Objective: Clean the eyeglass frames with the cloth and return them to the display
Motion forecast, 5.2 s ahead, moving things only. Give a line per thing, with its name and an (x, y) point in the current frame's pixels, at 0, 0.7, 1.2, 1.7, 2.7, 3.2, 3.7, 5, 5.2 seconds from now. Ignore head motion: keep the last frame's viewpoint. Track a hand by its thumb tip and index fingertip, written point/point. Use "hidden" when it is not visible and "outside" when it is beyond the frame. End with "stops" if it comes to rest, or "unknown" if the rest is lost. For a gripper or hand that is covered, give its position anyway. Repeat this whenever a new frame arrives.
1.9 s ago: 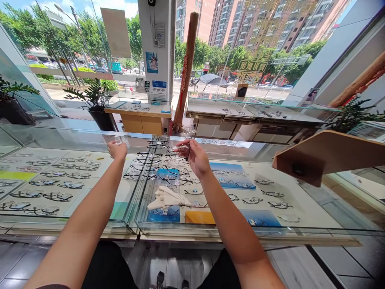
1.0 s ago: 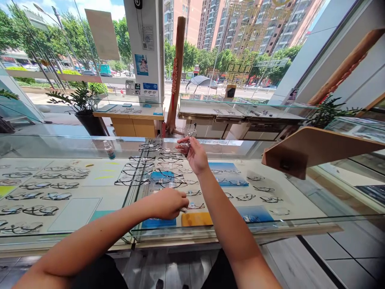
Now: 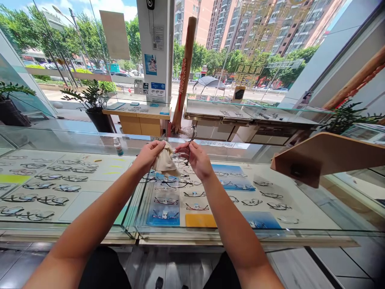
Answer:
thin dark-framed eyeglasses: (189, 148) (184, 149) (188, 150) (184, 150) (181, 151) (179, 151) (177, 151) (183, 152) (183, 152)
beige cleaning cloth: (165, 161) (167, 159) (171, 162) (173, 168) stops
left hand: (168, 142)/(164, 148) (170, 144)/(167, 148) (171, 146)/(170, 151) (175, 151)/(179, 154) (183, 160)/(181, 157) (182, 155)/(179, 156) (177, 149)/(175, 155) (183, 160)/(181, 160) (184, 161)/(178, 163)
right hand: (189, 143)/(182, 148) (186, 145)/(179, 151) (190, 143)/(183, 148) (186, 146)/(181, 150) (181, 147)/(176, 151) (180, 148)/(170, 150) (177, 152)/(167, 151) (183, 147)/(179, 146) (183, 147)/(179, 146)

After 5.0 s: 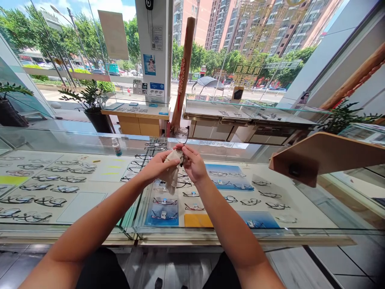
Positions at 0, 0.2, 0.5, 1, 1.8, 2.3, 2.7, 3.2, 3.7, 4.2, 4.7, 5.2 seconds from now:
thin dark-framed eyeglasses: (182, 153) (182, 153) (181, 152) (178, 151) (182, 150) (175, 154) stops
beige cleaning cloth: (173, 169) (171, 169) (174, 170) (175, 170) (169, 163) (165, 158) (165, 159) (166, 160) (165, 161) (166, 159) (163, 163) (163, 163)
left hand: (181, 160)/(180, 160) (182, 162)/(177, 163) (182, 162)/(180, 161) (179, 155)/(178, 152) (168, 144)/(170, 152) (165, 142)/(168, 152) (170, 149)/(169, 154) (173, 152)/(172, 154) (168, 144)/(167, 154) (174, 155)/(171, 153) (173, 150)/(168, 154) (168, 144)/(168, 151)
right hand: (181, 147)/(177, 146) (181, 148)/(178, 146) (181, 148)/(177, 147) (179, 150)/(168, 150) (185, 146)/(180, 151) (174, 153)/(171, 161) (174, 154)/(173, 163) (174, 155)/(174, 164) (172, 157)/(173, 167) (173, 157)/(173, 166) (169, 159)/(170, 168) (172, 157)/(171, 165)

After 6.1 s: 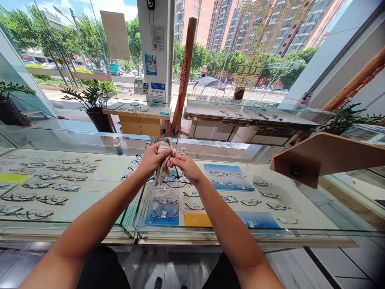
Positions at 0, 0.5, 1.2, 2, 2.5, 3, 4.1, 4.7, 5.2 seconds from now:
thin dark-framed eyeglasses: (171, 156) (170, 155) (175, 153) (170, 156) (172, 153) (179, 152) (173, 147) (171, 150) (173, 145)
beige cleaning cloth: (162, 162) (163, 163) (168, 160) (163, 165) (166, 162) (166, 159) (145, 152) (144, 150) (149, 148)
left hand: (175, 149)/(168, 153) (167, 141)/(167, 153) (175, 153)/(173, 150) (171, 146)/(167, 152) (171, 147)/(168, 149) (161, 137)/(160, 143) (174, 155)/(165, 134) (176, 160)/(170, 141) (170, 150)/(155, 135)
right hand: (169, 159)/(169, 167) (168, 158)/(168, 167) (174, 154)/(174, 163) (167, 159)/(168, 169) (171, 154)/(171, 165) (181, 147)/(178, 156) (181, 148)/(180, 161) (179, 152)/(179, 165) (187, 149)/(189, 140)

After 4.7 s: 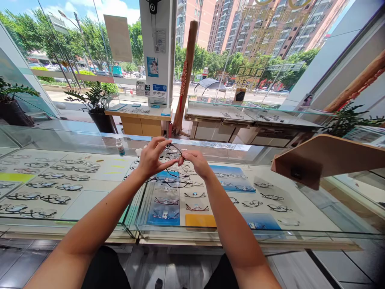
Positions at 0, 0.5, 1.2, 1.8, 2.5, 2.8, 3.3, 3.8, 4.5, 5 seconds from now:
thin dark-framed eyeglasses: (173, 151) (175, 146) (172, 144) (174, 108) (181, 102) (182, 102) (181, 102) (181, 102) (178, 103) (177, 106)
beige cleaning cloth: (146, 150) (152, 148) (150, 147) (135, 115) (139, 112) (144, 113) (145, 114) (145, 113) (141, 112) (142, 113)
left hand: (177, 160)/(172, 142) (172, 151)/(157, 135) (169, 146)/(153, 132) (169, 121)/(139, 92) (168, 110)/(152, 90) (168, 109)/(154, 91) (168, 112)/(155, 94) (168, 112)/(155, 96) (168, 112)/(153, 97) (171, 115)/(153, 98)
right hand: (181, 152)/(181, 165) (189, 150)/(191, 141) (179, 151)/(189, 138) (187, 123)/(205, 94) (195, 114)/(210, 96) (194, 114)/(210, 95) (194, 114)/(206, 91) (195, 115)/(206, 92) (194, 117)/(201, 97) (193, 118)/(198, 103)

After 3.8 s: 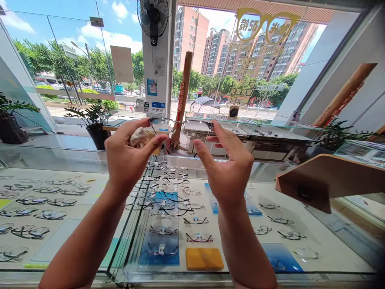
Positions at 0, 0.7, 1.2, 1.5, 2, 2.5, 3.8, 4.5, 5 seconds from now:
left hand: (166, 136)/(153, 120) (167, 137)/(150, 121) (169, 140)/(151, 123) (169, 140)/(151, 121) (166, 139)/(148, 122) (167, 139)/(149, 123) (168, 140)/(145, 126) (169, 136)/(149, 114) (167, 134)/(144, 113)
right hand: (195, 141)/(206, 117) (195, 142)/(201, 122) (192, 142)/(198, 127) (191, 142)/(199, 125) (191, 142)/(201, 118) (191, 142)/(201, 119) (191, 141)/(198, 125) (187, 143)/(203, 117) (188, 141)/(203, 114)

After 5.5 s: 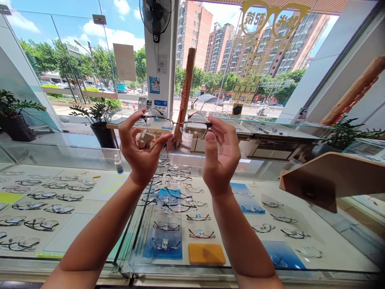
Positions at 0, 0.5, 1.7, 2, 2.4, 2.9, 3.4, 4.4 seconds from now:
thin dark-framed eyeglasses: (177, 124) (183, 127) (183, 129) (181, 130) (184, 140) (181, 142) (181, 135) (158, 162)
beige cleaning cloth: (145, 140) (151, 139) (152, 143) (154, 144) (152, 145) (158, 143) (164, 152) hidden
left hand: (174, 137)/(141, 113) (180, 138)/(155, 116) (181, 143)/(151, 116) (176, 138)/(151, 115) (178, 150)/(161, 120) (185, 160)/(170, 122) (190, 141)/(181, 147) (151, 166)/(152, 164)
right hand: (206, 138)/(208, 116) (219, 129)/(213, 126) (219, 128)/(215, 125) (214, 130)/(210, 128) (201, 135)/(195, 139) (187, 148)/(187, 149) (185, 141)/(179, 142) (190, 142)/(186, 146)

